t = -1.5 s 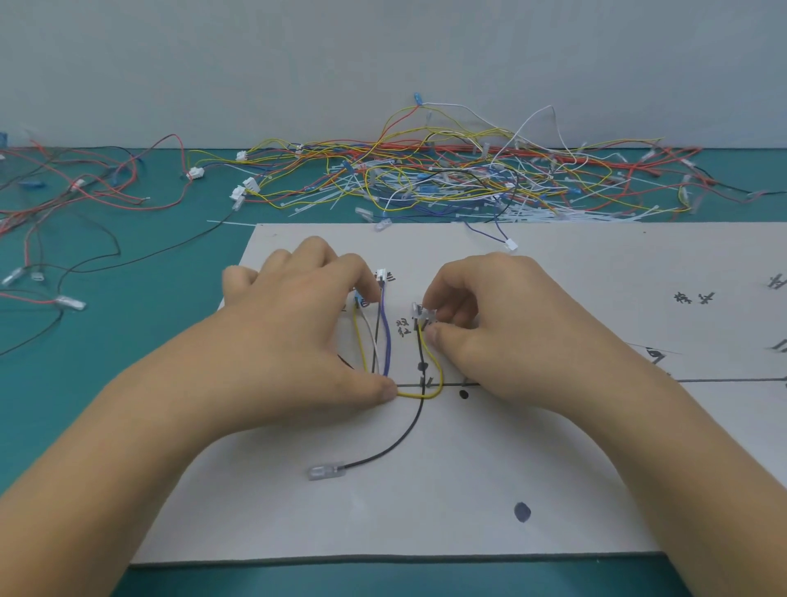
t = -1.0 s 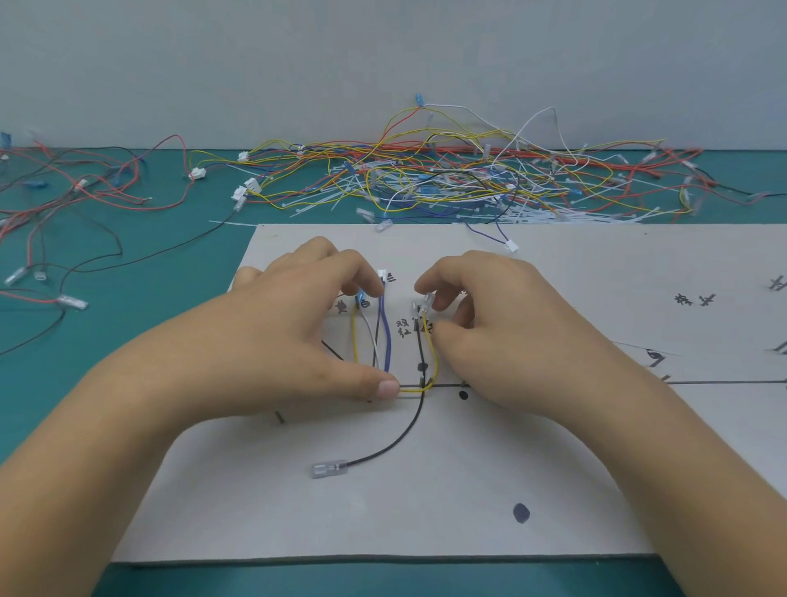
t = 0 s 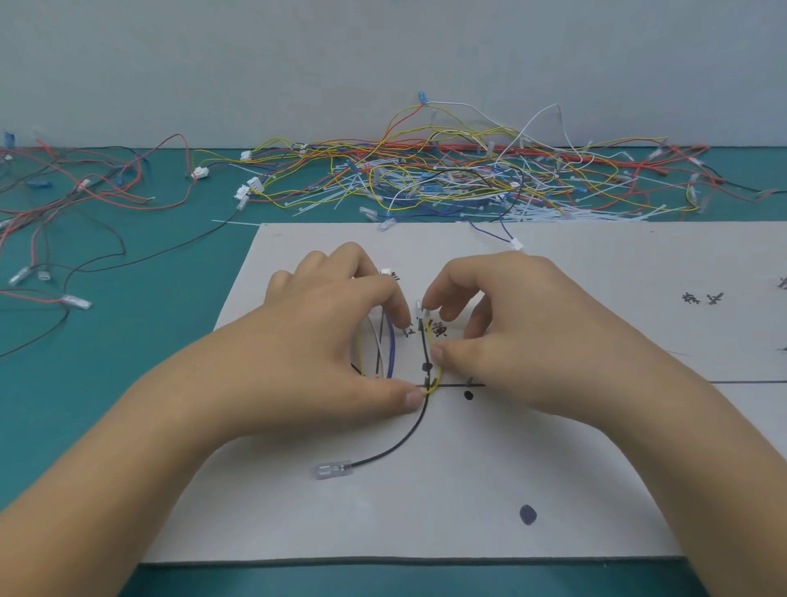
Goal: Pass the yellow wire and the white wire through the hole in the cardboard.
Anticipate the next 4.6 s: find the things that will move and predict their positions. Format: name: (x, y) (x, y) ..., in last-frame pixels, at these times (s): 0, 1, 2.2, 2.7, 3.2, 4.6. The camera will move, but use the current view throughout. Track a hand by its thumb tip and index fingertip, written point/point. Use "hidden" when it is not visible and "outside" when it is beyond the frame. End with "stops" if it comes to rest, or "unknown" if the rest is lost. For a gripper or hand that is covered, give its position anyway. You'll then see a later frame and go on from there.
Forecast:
short yellow wire: (429, 390) (436, 390) (412, 392) (413, 391) (413, 391) (399, 391)
left hand: (433, 402)/(413, 332) (440, 404)/(438, 287) (419, 393)/(415, 341) (423, 392)/(424, 317) (422, 392)/(436, 349) (347, 269)/(339, 284)
right hand: (428, 345)/(423, 309) (435, 340)/(411, 294) (459, 298)/(450, 299) (430, 292)/(438, 301) (433, 301)/(419, 304) (487, 319)/(411, 305)

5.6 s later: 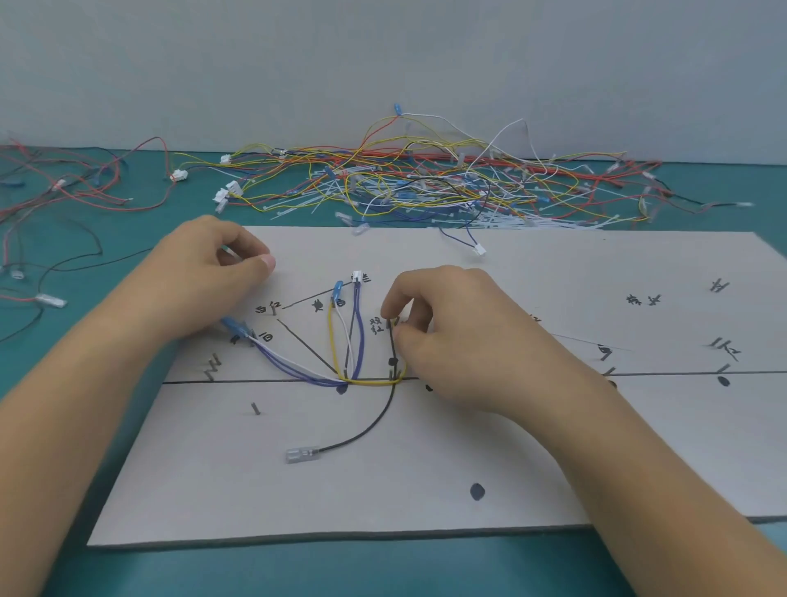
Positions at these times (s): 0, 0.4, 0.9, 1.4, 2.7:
left hand: (271, 252)/(269, 260) (271, 256)/(283, 259) (287, 172)/(292, 170) (296, 187)/(293, 192) (366, 228)/(351, 242)
right hand: (406, 324)/(385, 321) (402, 304)/(387, 300) (399, 323)/(383, 320) (406, 326)/(385, 319) (330, 217)/(329, 208)

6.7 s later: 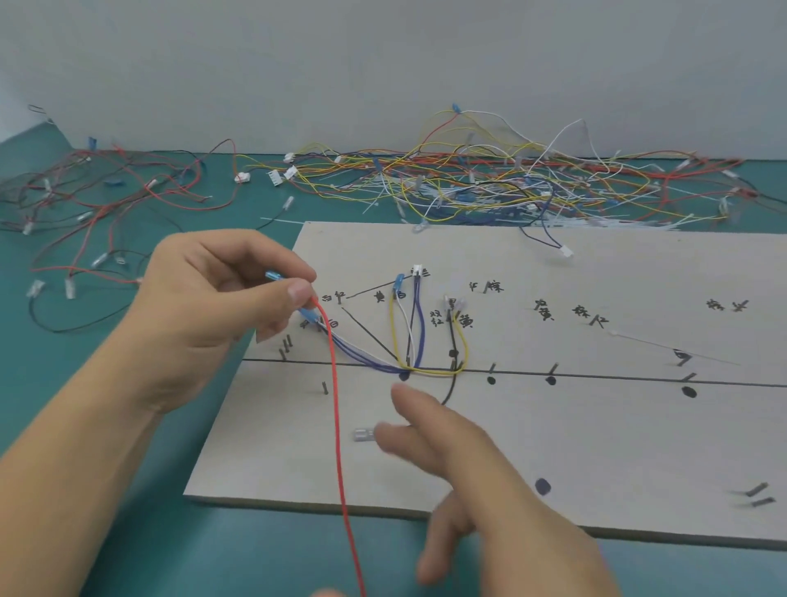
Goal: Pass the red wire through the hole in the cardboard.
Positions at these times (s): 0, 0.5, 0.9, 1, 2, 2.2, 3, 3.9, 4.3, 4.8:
long red wire: hidden hidden (517, 324) (515, 354) (513, 452) (506, 473) (539, 398) (549, 379) (554, 389) (556, 385)

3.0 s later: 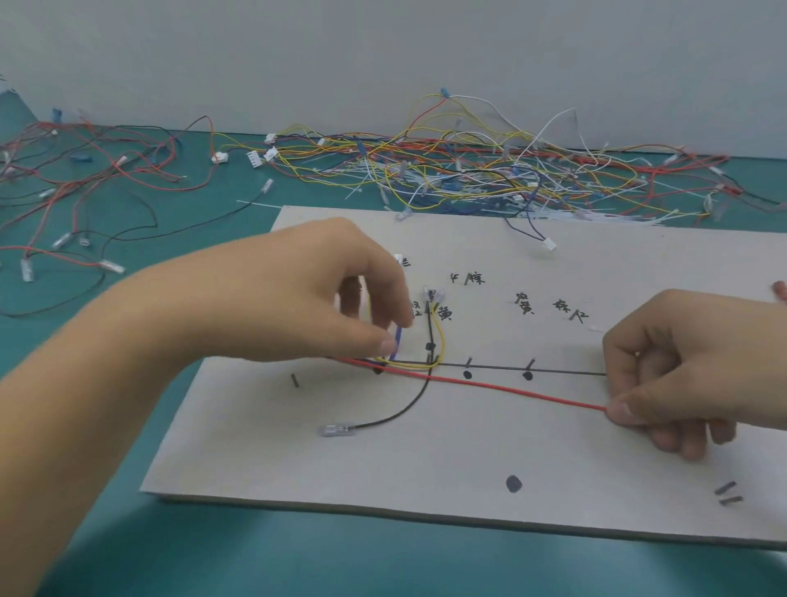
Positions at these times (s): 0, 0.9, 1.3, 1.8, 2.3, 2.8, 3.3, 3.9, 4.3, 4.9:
long red wire: (516, 393) (526, 374) (530, 385) (533, 381) (536, 370) (536, 368) (513, 369) (414, 380) (423, 370) (476, 376)
left hand: (403, 340)/(413, 327) (464, 365)/(476, 357) (474, 359)/(475, 357) (471, 356)/(470, 358) (471, 358)/(471, 368) (472, 351)/(468, 365) (441, 360)/(438, 373) (357, 364)/(369, 348) (406, 362)/(428, 372) (467, 368)/(465, 378)
right hand: (609, 410)/(620, 400) (622, 390)/(658, 352) (644, 400)/(653, 363) (658, 432)/(622, 370) (676, 390)/(632, 359) (687, 384)/(638, 354) (643, 373)/(608, 359) (522, 344)/(533, 330) (499, 269)/(490, 280) (631, 429)/(597, 380)

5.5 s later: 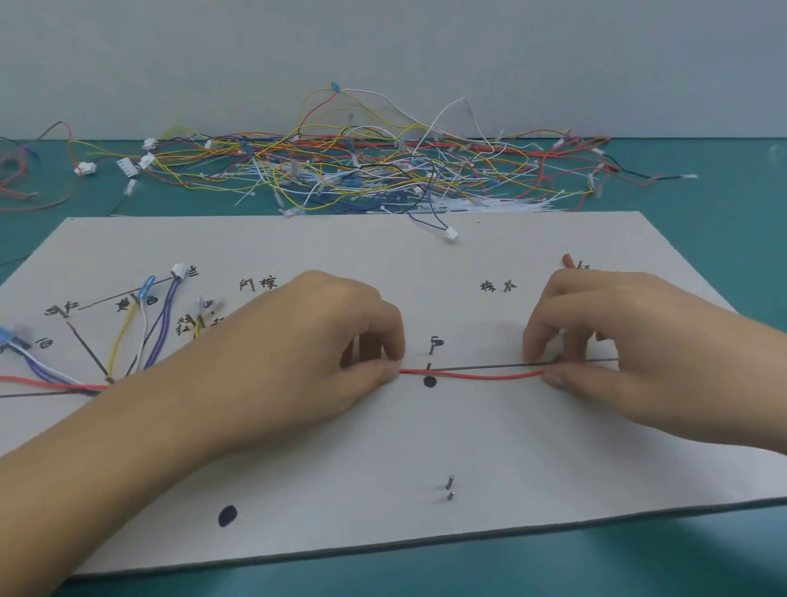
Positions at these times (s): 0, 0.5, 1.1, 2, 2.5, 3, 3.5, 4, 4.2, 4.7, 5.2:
long red wire: (403, 372) (440, 376) (375, 372) (386, 365) (384, 363) (386, 364) (386, 365) (385, 366) (381, 375) (293, 375) (255, 376)
left hand: (402, 363)/(398, 366) (423, 368)/(431, 379) (354, 370)/(349, 381) (379, 361)/(344, 365) (380, 359)/(345, 365) (378, 362)/(344, 365) (377, 361)/(344, 366) (380, 363)/(347, 369) (379, 381)/(356, 367) (314, 360)/(309, 344) (240, 370)/(238, 361)
right hand: (547, 379)/(533, 370) (567, 369)/(561, 373) (494, 358)/(489, 363) (537, 266)/(505, 270) (516, 266)/(517, 265) (537, 262)/(536, 261) (534, 256)/(527, 259) (527, 266)/(521, 265) (536, 260)/(512, 251) (443, 328)/(437, 321) (347, 371)/(356, 366)

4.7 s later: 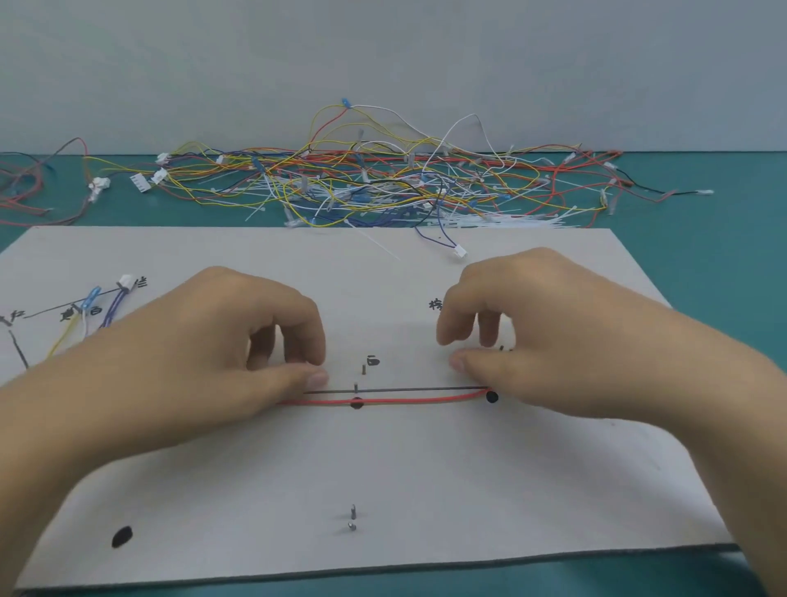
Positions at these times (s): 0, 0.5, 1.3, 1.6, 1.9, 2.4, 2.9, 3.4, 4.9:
long red wire: (301, 402) (262, 404) (245, 397) (242, 396) (250, 395) (435, 385) (440, 387) (433, 404) (430, 391)
left hand: (323, 387)/(317, 370) (248, 398)/(246, 384) (205, 391)/(203, 375) (185, 405)/(192, 388) (206, 396)/(219, 392) (392, 367)/(412, 373) (422, 363)/(417, 370) (424, 376)/(415, 384) (333, 313)/(327, 319)
right hand: (454, 354)/(448, 346) (356, 399)/(365, 393) (363, 386)/(376, 385) (352, 382)/(359, 389) (364, 376)/(383, 379) (521, 368)/(483, 361) (528, 373)/(539, 365) (534, 393)/(505, 373) (480, 321)/(491, 328)

